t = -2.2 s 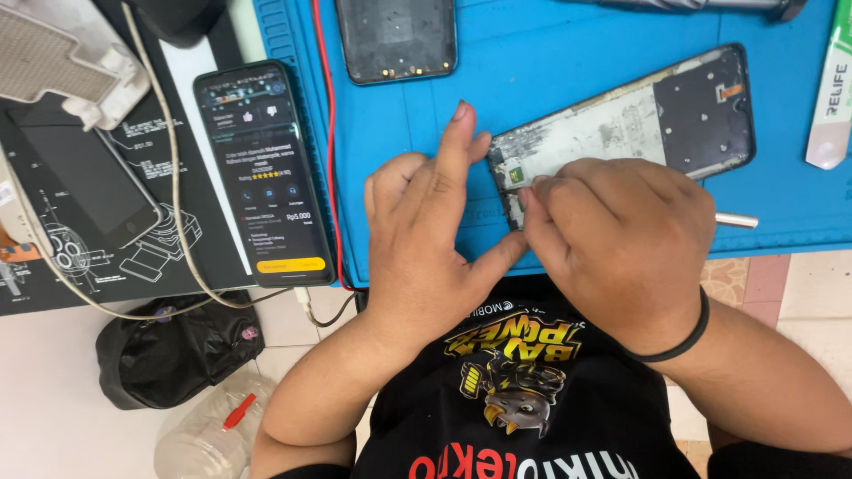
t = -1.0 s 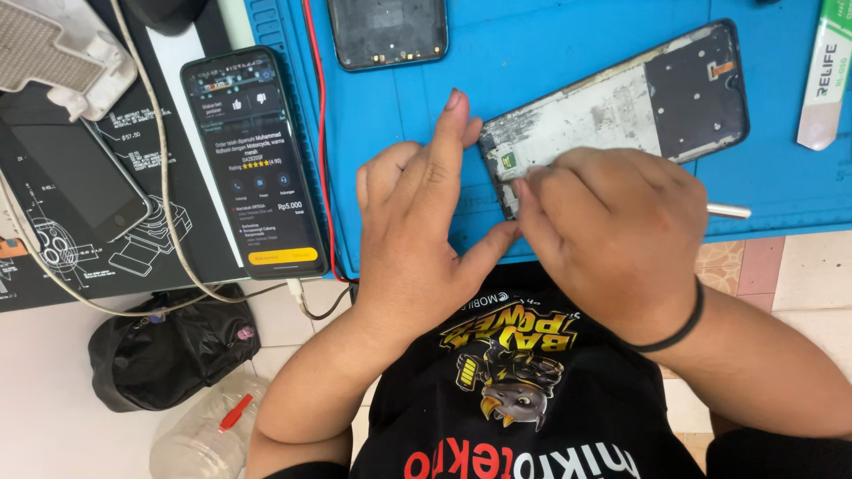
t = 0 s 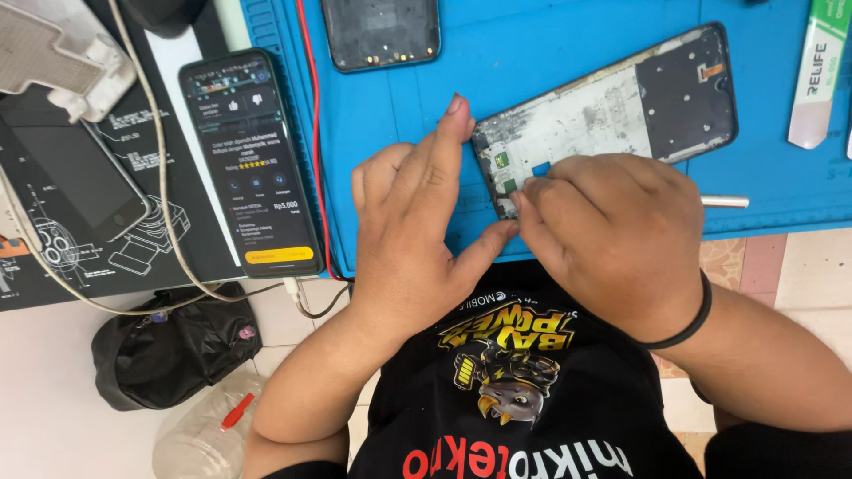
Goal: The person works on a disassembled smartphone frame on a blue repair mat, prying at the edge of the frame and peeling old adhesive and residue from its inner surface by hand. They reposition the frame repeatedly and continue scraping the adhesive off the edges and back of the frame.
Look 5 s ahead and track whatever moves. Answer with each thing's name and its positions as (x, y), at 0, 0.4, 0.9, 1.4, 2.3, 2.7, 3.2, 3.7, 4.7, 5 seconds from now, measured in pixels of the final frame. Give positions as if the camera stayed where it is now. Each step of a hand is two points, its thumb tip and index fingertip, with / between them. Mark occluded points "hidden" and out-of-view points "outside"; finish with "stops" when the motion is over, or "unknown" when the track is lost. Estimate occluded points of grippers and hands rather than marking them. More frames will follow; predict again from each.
disassembled smartphone frame: (606, 121) (607, 121) (610, 119) (612, 124) (606, 129) (605, 124) (607, 122) (607, 135) (607, 135) (591, 147)
silver craft knife: (714, 201) (721, 183) (723, 166) (728, 183) (728, 178) (737, 174) (723, 165) (614, 216) (674, 179) (691, 200)
left hand: (509, 227)/(452, 107) (510, 227)/(463, 125) (513, 225)/(466, 121) (519, 236)/(464, 118) (513, 240)/(474, 143) (516, 235)/(477, 147) (515, 235)/(475, 141) (499, 263)/(491, 237) (347, 276)/(328, 257) (375, 327)/(360, 305)
right hand: (519, 191)/(542, 199) (524, 212)/(539, 207) (529, 203)/(550, 204) (522, 174)/(554, 183) (525, 204)/(551, 206) (531, 180)/(566, 190) (522, 183)/(544, 186) (562, 227)/(584, 215) (637, 212)/(650, 183) (504, 277)/(496, 183)

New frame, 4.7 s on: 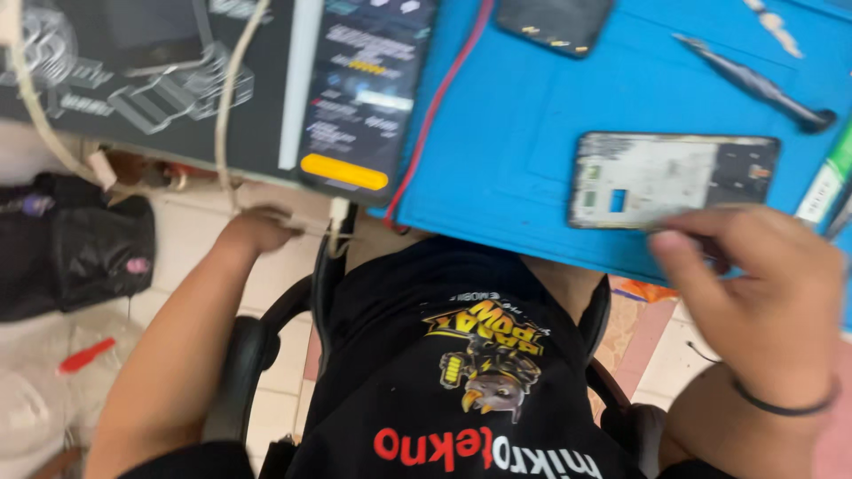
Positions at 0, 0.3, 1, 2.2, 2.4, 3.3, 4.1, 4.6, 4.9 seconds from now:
disassembled smartphone frame: (672, 181) (682, 178) (681, 175) (680, 173) (680, 173) (683, 157) (682, 160) stops
silver craft knife: (699, 234) (748, 244) (722, 257) (737, 275) (806, 258) (754, 207) (761, 203) (681, 167) (653, 239)
left hand: (329, 230)/(309, 204) (341, 290)/(326, 264) (430, 314)/(429, 275) (319, 253)/(328, 261) (278, 210)/(230, 183) (573, 229)/(575, 65) (577, 227)/(579, 120) (559, 198)/(537, 185) (567, 250)/(558, 203)
right hand: (660, 252)/(676, 232) (545, 267)/(584, 180) (562, 253)/(578, 218) (574, 348)/(589, 273) (641, 229)/(641, 195) (600, 144)/(621, 156) (598, 156)/(625, 167) (630, 143)/(650, 146) (596, 226)/(609, 221)

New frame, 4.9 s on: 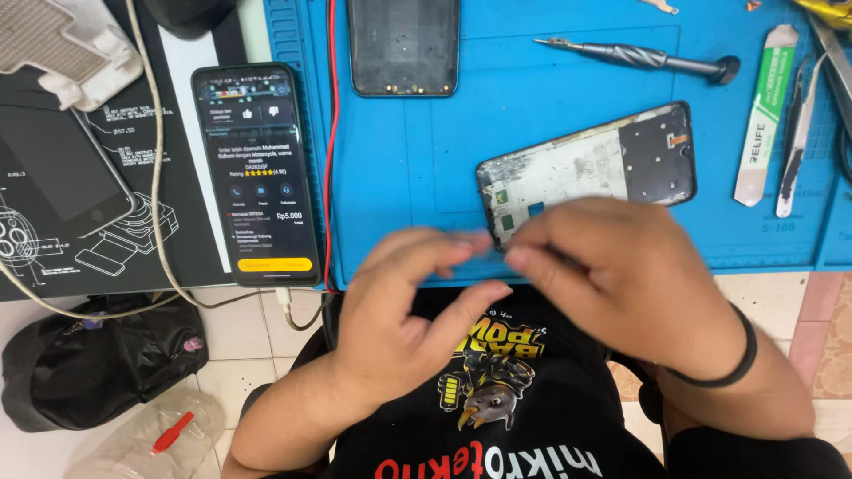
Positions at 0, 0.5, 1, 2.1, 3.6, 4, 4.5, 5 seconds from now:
disassembled smartphone frame: (587, 176) (582, 184) (580, 213) (573, 200) (590, 206) (582, 215) (583, 222) (582, 225)
silver craft knife: (572, 261) (749, 165) hidden (722, 153) (727, 185) (726, 223) (783, 249) (632, 207)
left hand: (493, 292)/(460, 259) (471, 323)/(456, 327) (463, 348)/(477, 340) (549, 207)/(448, 84) (550, 240)/(493, 107) (553, 246)/(536, 160) (544, 255)/(515, 224) (548, 264)/(520, 233)
right hand: (513, 262)/(527, 252) (576, 269)/(544, 160) (537, 239)/(601, 152) (547, 132)/(559, 131) (543, 180)/(562, 174) (551, 210)/(567, 203) (598, 212)/(617, 214) (591, 190)/(612, 196)

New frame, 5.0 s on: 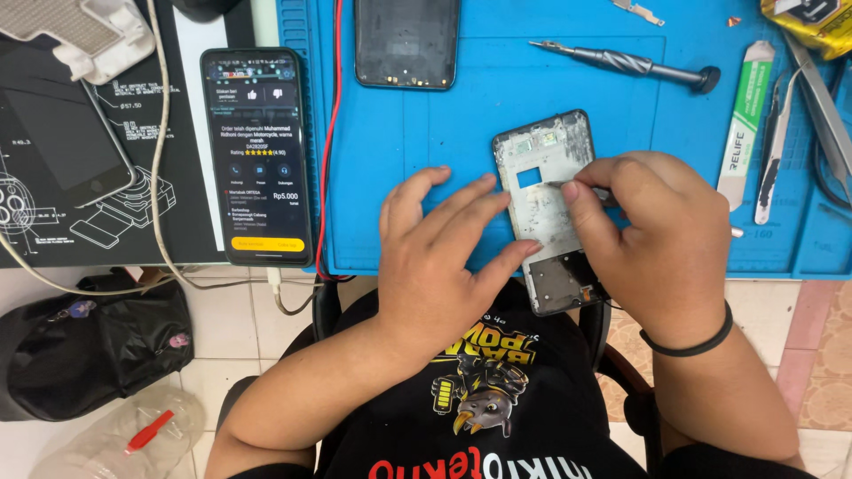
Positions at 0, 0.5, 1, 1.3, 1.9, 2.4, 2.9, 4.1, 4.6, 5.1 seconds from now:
disassembled smartphone frame: (558, 212) (549, 209) (555, 208) (558, 210) (562, 215) (569, 213) (571, 215) (575, 213) (570, 221) (567, 223)
silver craft knife: (606, 196) (710, 287) (704, 295) (708, 298) (728, 334) (732, 330) (728, 246) (731, 274) (630, 216) (630, 214)
left hand: (525, 249)/(498, 218) (533, 320)/(515, 217) (544, 320)/(525, 230) (543, 320)/(525, 232) (541, 317)/(532, 236) (551, 317)/(540, 235) (551, 323)/(540, 237) (555, 323)/(540, 236) (528, 346)/(562, 328) (526, 344)/(544, 331)
right hand: (568, 179)/(587, 185) (548, 245)/(558, 242) (546, 257)/(560, 260) (548, 258)/(563, 261) (558, 303)/(572, 301) (568, 317)/(578, 309) (586, 331)/(604, 321) (578, 326)/(575, 302) (598, 213)/(619, 212) (595, 209)/(614, 205)

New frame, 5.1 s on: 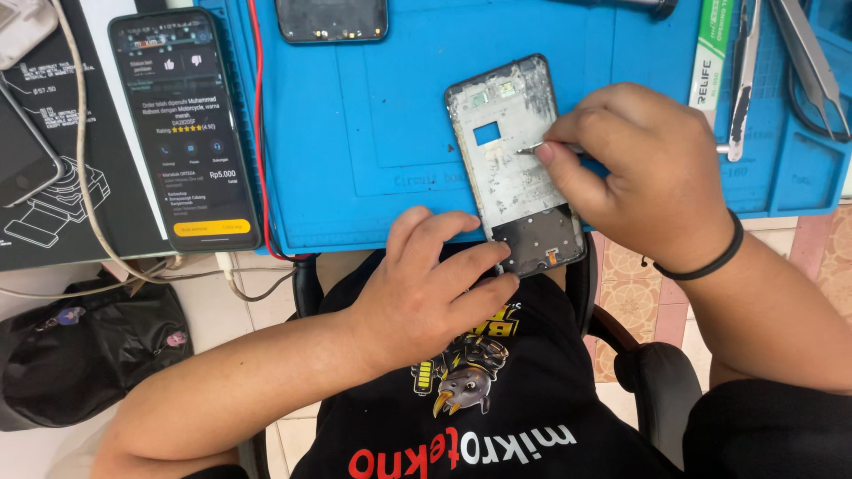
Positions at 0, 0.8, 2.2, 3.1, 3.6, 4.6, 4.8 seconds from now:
disassembled smartphone frame: (516, 168) (510, 168) (660, 80) (489, 121) (473, 66) (497, 70) (501, 69)
silver craft knife: (579, 149) (748, 47) hidden hidden (565, 124) (573, 123) (579, 112)
left hand: (487, 299)/(504, 283) (462, 329)/(436, 311) (334, 329)/(350, 324) (335, 396)/(356, 332) (427, 168)/outside (435, 169)/(306, 6) (437, 171)/(307, 8)
right hand: (544, 149)/(562, 141) (576, 152)/(478, 147) (649, 160)/(642, 89) (512, 164)/(490, 41) (427, 83)/(439, 85) (427, 86)/(448, 97) (420, 87)/(444, 97)

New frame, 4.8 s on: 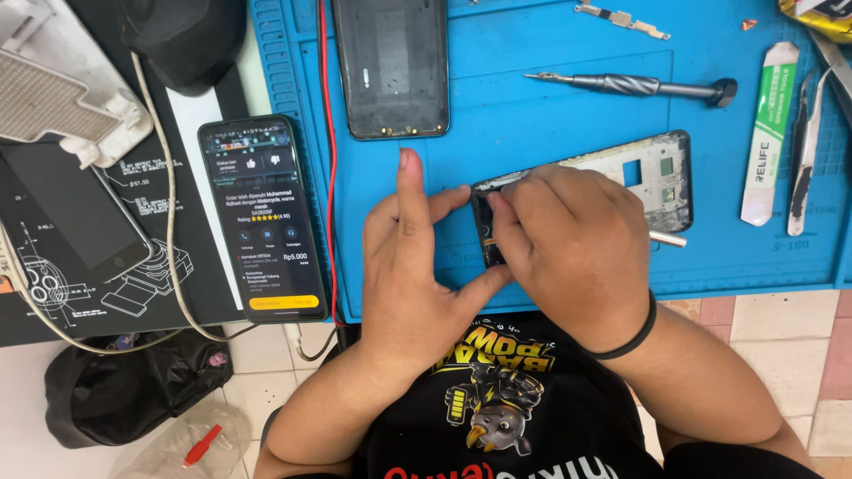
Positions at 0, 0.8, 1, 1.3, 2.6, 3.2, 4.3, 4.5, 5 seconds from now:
silver craft knife: (662, 238) (551, 228) (554, 252) (582, 207) (672, 261) (675, 255) (656, 278) (652, 280) (669, 281)
left hand: (506, 269)/(400, 153) (499, 259)/(474, 216) (490, 271)/(475, 256) (461, 409)/(411, 412) (504, 285)/(406, 175) (507, 283)/(416, 169) (496, 283)/(413, 178) stops
right hand: (493, 198)/(520, 213) (500, 218)/(523, 214) (501, 255)/(524, 249) (546, 211)/(566, 198) (502, 213)/(526, 229) (500, 217)/(522, 224) (498, 220)/(521, 235) (501, 221)/(521, 237) (501, 238)/(519, 244)

